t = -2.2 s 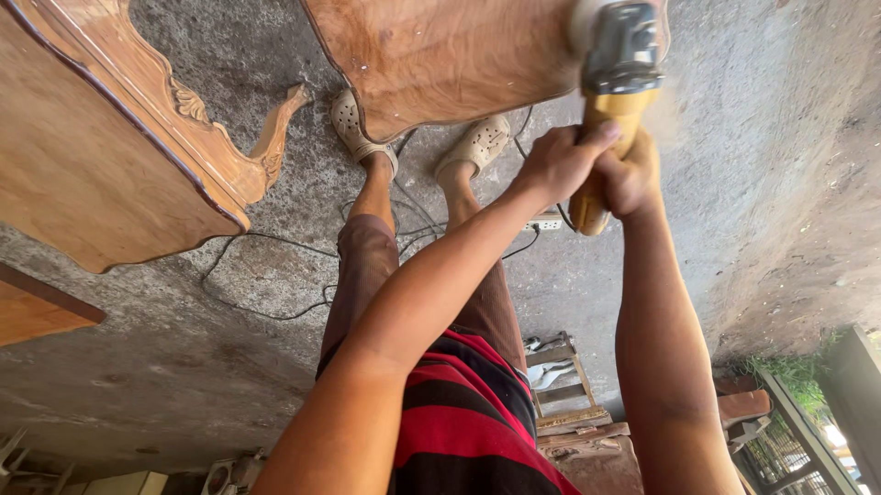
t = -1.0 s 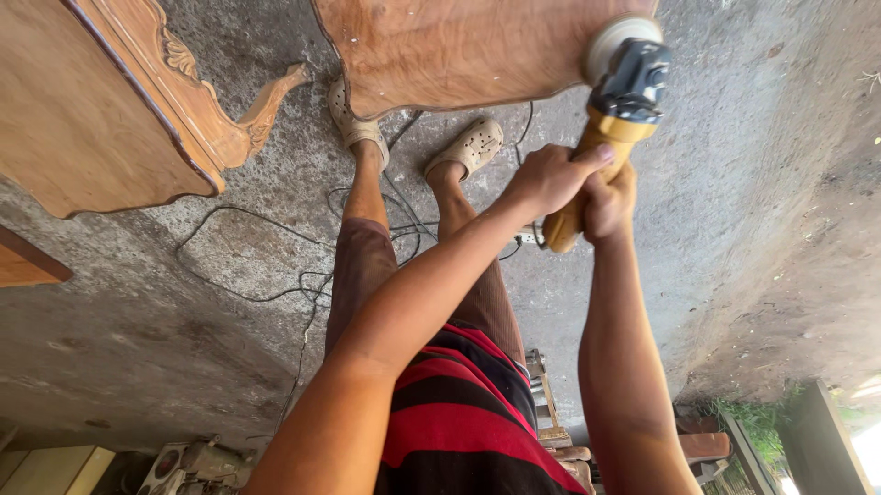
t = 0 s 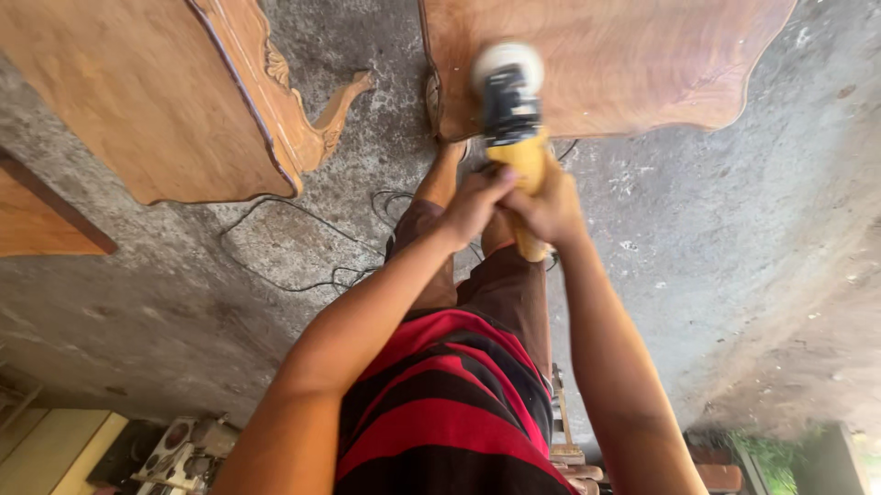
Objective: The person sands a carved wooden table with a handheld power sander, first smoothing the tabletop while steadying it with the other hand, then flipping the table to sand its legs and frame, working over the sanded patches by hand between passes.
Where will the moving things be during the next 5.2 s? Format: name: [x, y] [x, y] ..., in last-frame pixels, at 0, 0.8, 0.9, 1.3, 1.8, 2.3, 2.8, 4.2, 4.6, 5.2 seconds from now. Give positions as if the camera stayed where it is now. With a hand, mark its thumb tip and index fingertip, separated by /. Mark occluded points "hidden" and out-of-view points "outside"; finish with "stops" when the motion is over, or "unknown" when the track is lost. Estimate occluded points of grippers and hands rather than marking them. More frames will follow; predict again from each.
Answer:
yellow handheld power sander: [518, 144] [632, 140] [541, 133] [580, 121] [603, 88] [619, 69] [625, 104] [512, 95] [718, 86] [512, 56]
left hand: [511, 172]/[528, 177] [611, 168]/[598, 191] [531, 161]/[543, 178] [568, 144]/[584, 157] [592, 119]/[600, 135] [614, 94]/[629, 113] [615, 139]/[618, 166] [511, 125]/[530, 142] [697, 109]/[653, 150] outside
right hand: [505, 187]/[521, 160] [596, 174]/[599, 154] [526, 178]/[541, 150] [561, 161]/[579, 138] [582, 140]/[583, 106] [609, 121]/[617, 88] [599, 154]/[600, 129] [510, 141]/[530, 106] [685, 118]/[680, 101] [495, 100]/[523, 75]

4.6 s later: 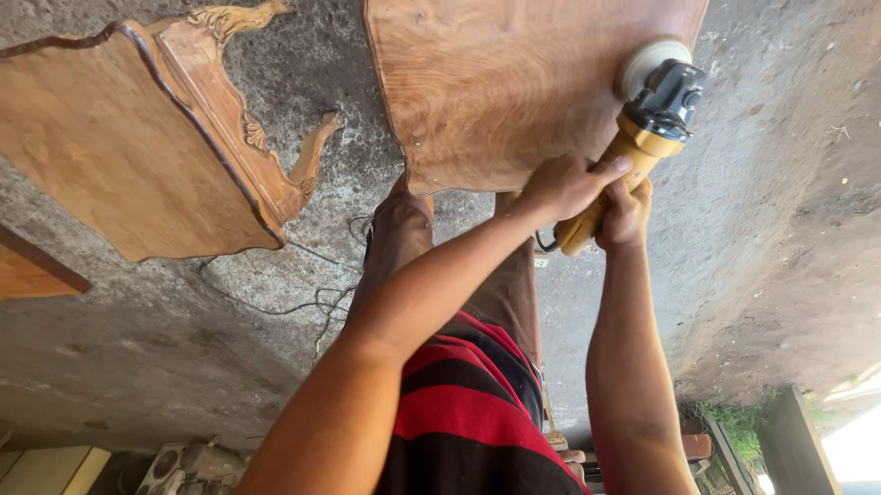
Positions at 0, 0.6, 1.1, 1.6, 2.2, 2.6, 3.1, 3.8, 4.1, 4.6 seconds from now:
yellow handheld power sander: [637, 144] [468, 130] [606, 108] [490, 121] [548, 127] [464, 144] [648, 106] [564, 94] [671, 63] [416, 77]
left hand: [622, 166]/[593, 193] outside unknown
right hand: [614, 172]/[610, 154] [457, 169]/[479, 142] [569, 136]/[569, 133] [472, 151]/[497, 132] [520, 152]/[528, 139] [452, 181]/[477, 163] [619, 127]/[610, 122] [541, 126]/[555, 108] [643, 87]/[631, 89] [418, 121]/[437, 86]

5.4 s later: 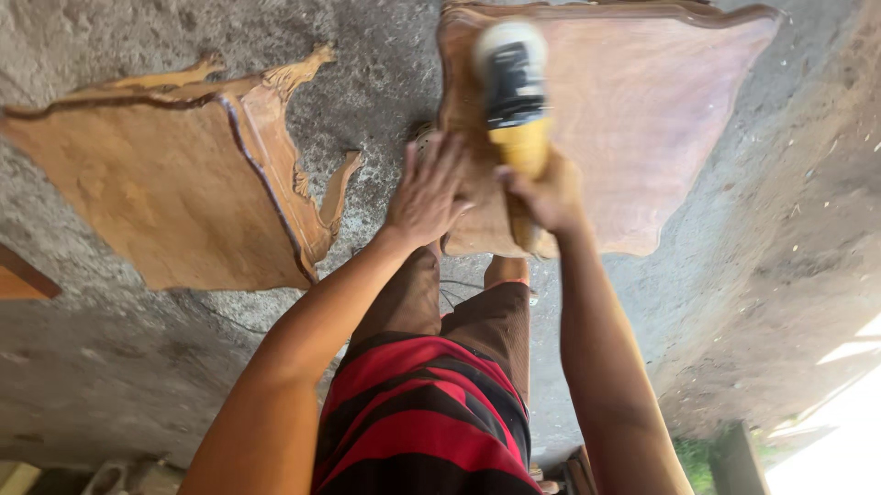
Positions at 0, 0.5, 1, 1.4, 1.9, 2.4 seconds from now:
yellow handheld power sander: [519, 133] [642, 122] [641, 125] [629, 165] [617, 225] [598, 240]
left hand: [476, 202]/[462, 140] [517, 157]/[511, 53] [503, 157]/[502, 36] [491, 154]/[491, 30] [487, 152]/[483, 26] [477, 148]/[483, 25]
right hand: [505, 169]/[516, 148] [614, 145]/[615, 143] [620, 152]/[619, 146] [612, 177]/[608, 168] [600, 234]/[595, 222] [585, 258]/[586, 241]

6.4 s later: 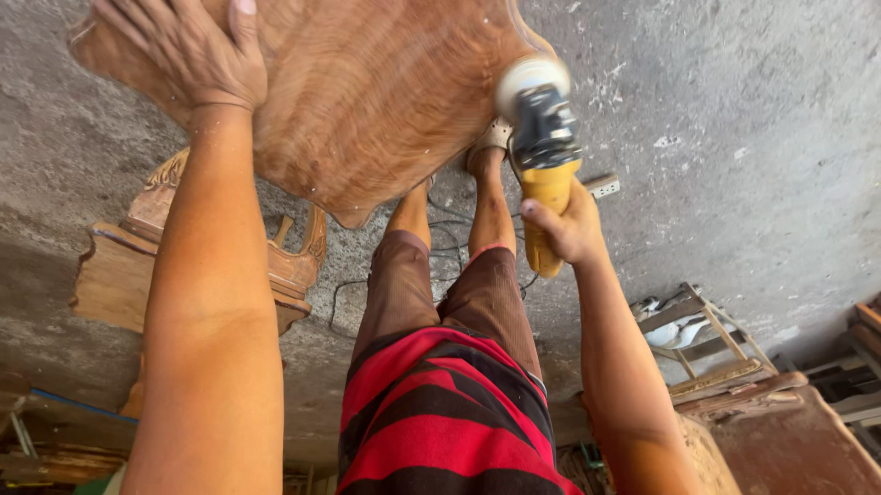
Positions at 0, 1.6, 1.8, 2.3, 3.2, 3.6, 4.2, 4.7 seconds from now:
yellow handheld power sander: [546, 168] [452, 126] [358, 175] [418, 87] [405, 46] outside [336, 12] [249, 78]
right hand: [519, 207]/[528, 178] [436, 169]/[447, 153] [353, 214]/[369, 181] [401, 133]/[420, 109] [389, 100]/[411, 75] [429, 12]/outside [321, 77]/[345, 59] [257, 127]/[280, 80]

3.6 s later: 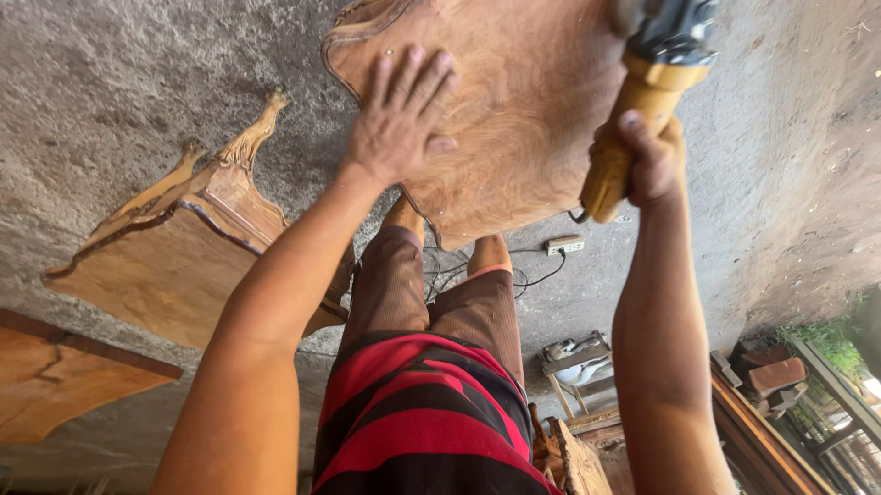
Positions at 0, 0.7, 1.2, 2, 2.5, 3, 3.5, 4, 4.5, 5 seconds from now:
yellow handheld power sander: [650, 89] [556, 96] [458, 117] [613, 84] [604, 177] [712, 185] [555, 248] [368, 354] [290, 347] [248, 308]
left hand: [458, 140]/[453, 71] [287, 65]/[223, 21] [367, 120]/[294, 74] [459, 131]/[395, 6] [435, 59]/outside [672, 323]/[696, 300] [573, 361]/[575, 355] [418, 403]/[400, 369] [336, 377]/[330, 349] [281, 306]/[263, 320]
right hand: [626, 122]/[624, 110] [528, 137]/[531, 125] [459, 158]/[474, 124] [592, 125]/[589, 108] [598, 204]/[599, 182] [699, 222]/[675, 208] [550, 286]/[538, 260] [384, 405]/[366, 365] [335, 378]/[317, 342] [472, 277]/[472, 247]

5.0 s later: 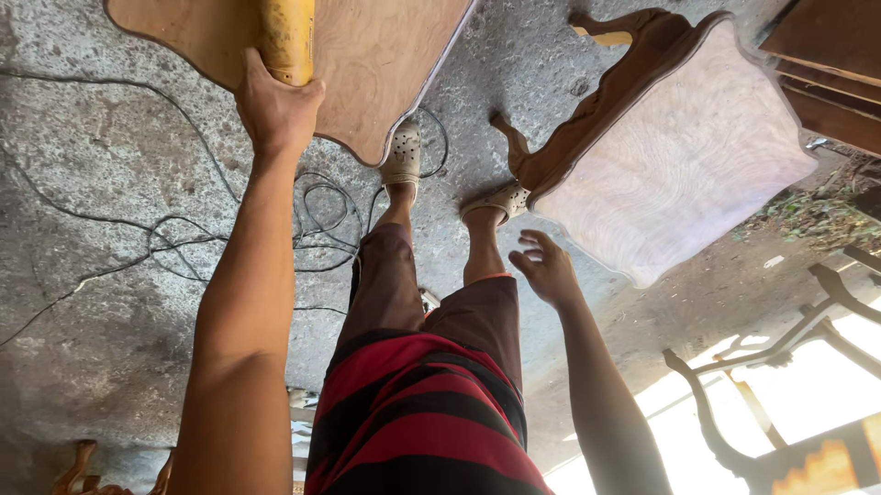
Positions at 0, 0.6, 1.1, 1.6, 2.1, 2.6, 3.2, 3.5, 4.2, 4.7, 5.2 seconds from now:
yellow handheld power sander: [286, 34] [295, 49] [288, 30] [270, 54] [269, 57] [254, 44] [277, 58] [282, 85] [194, 323] [146, 315] [146, 318]
carved wooden side table: [668, 154] [668, 154] [668, 154] [644, 178] [592, 226] [590, 240] [616, 246] [697, 188] [752, 105] outside outside
left hand: [320, 82]/[275, 65] [325, 77]/[282, 63] [325, 77]/[277, 64] [308, 99]/[263, 71] [306, 101]/[262, 75] [291, 98]/[239, 56] [311, 82]/[258, 46] [318, 145]/[278, 125] [245, 353]/[227, 348] [195, 348]/[186, 338] [192, 354]/[179, 339]
right hand: [512, 255]/[523, 235] [526, 272]/[535, 254] [634, 195]/[673, 165] [706, 133]/[730, 125] [620, 244]/[651, 231] [640, 175]/[646, 178] [625, 208]/[633, 230] [707, 210]/[715, 226] outside outside outside

